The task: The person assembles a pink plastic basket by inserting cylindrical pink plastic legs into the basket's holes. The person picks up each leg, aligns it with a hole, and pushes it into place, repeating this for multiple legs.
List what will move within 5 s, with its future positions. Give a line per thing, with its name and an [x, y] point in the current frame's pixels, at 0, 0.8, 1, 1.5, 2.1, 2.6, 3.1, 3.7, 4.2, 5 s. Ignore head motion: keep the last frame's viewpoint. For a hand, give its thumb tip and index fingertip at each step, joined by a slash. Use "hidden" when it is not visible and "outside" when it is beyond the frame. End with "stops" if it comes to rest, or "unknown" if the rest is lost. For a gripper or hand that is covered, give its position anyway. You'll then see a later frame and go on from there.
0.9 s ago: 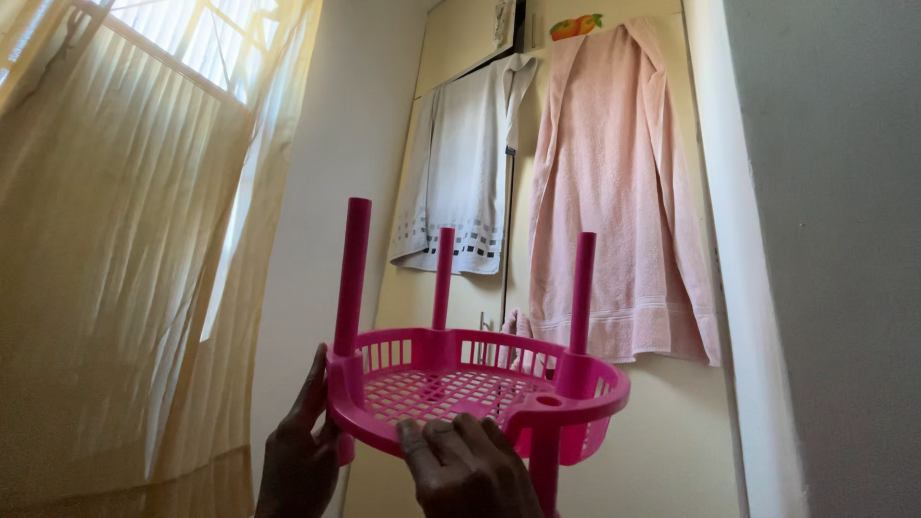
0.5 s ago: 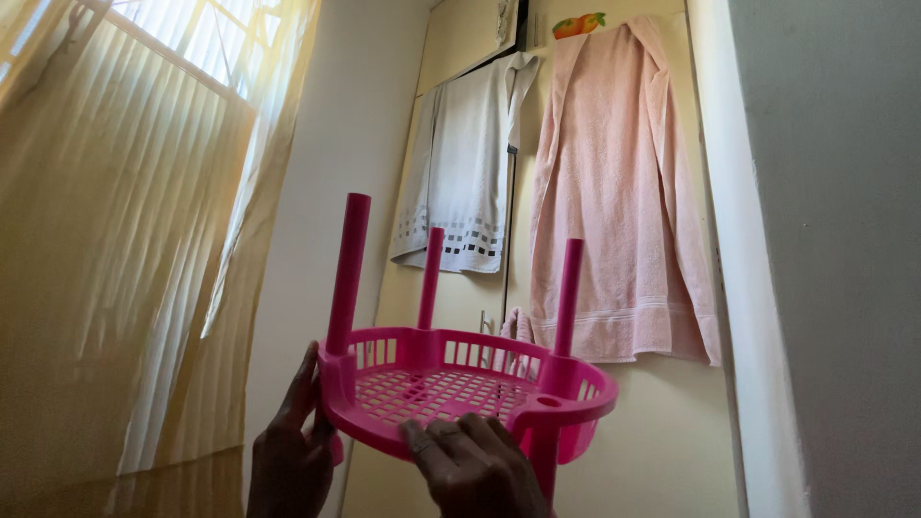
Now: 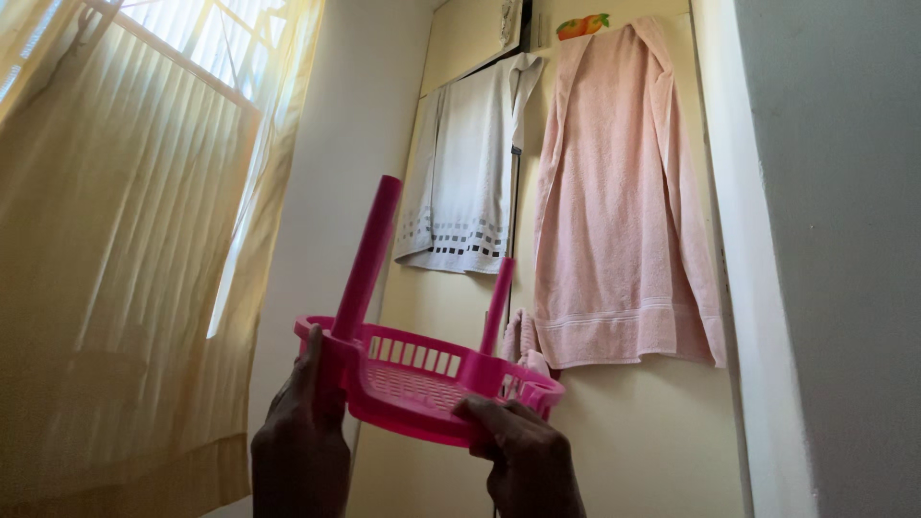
pink plastic basket with three upright legs: [420, 383] [423, 394] [412, 396] [369, 463] outside outside outside outside stops
left hand: [341, 388]/[314, 328] [417, 439]/[449, 383] [407, 439]/[442, 397] [364, 509]/[398, 471] outside outside outside outside outside outside
right hand: [484, 443]/[463, 400] [494, 441]/[465, 411] [481, 444]/[453, 409] outside/[421, 437] outside outside outside outside outside outside

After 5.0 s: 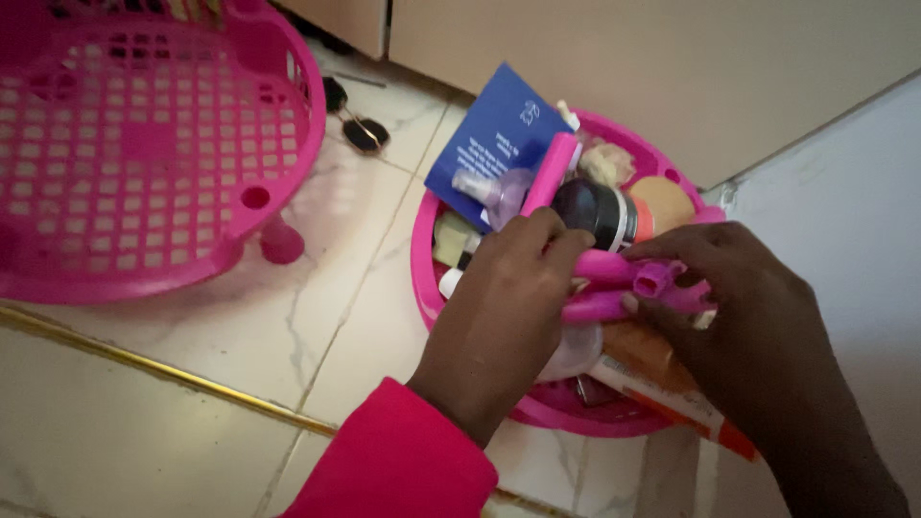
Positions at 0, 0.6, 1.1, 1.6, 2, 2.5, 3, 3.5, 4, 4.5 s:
pink cylindrical plastic leg: [622, 270] outside hidden hidden hidden hidden hidden hidden hidden hidden
right hand: [629, 309]/[639, 252] outside unknown

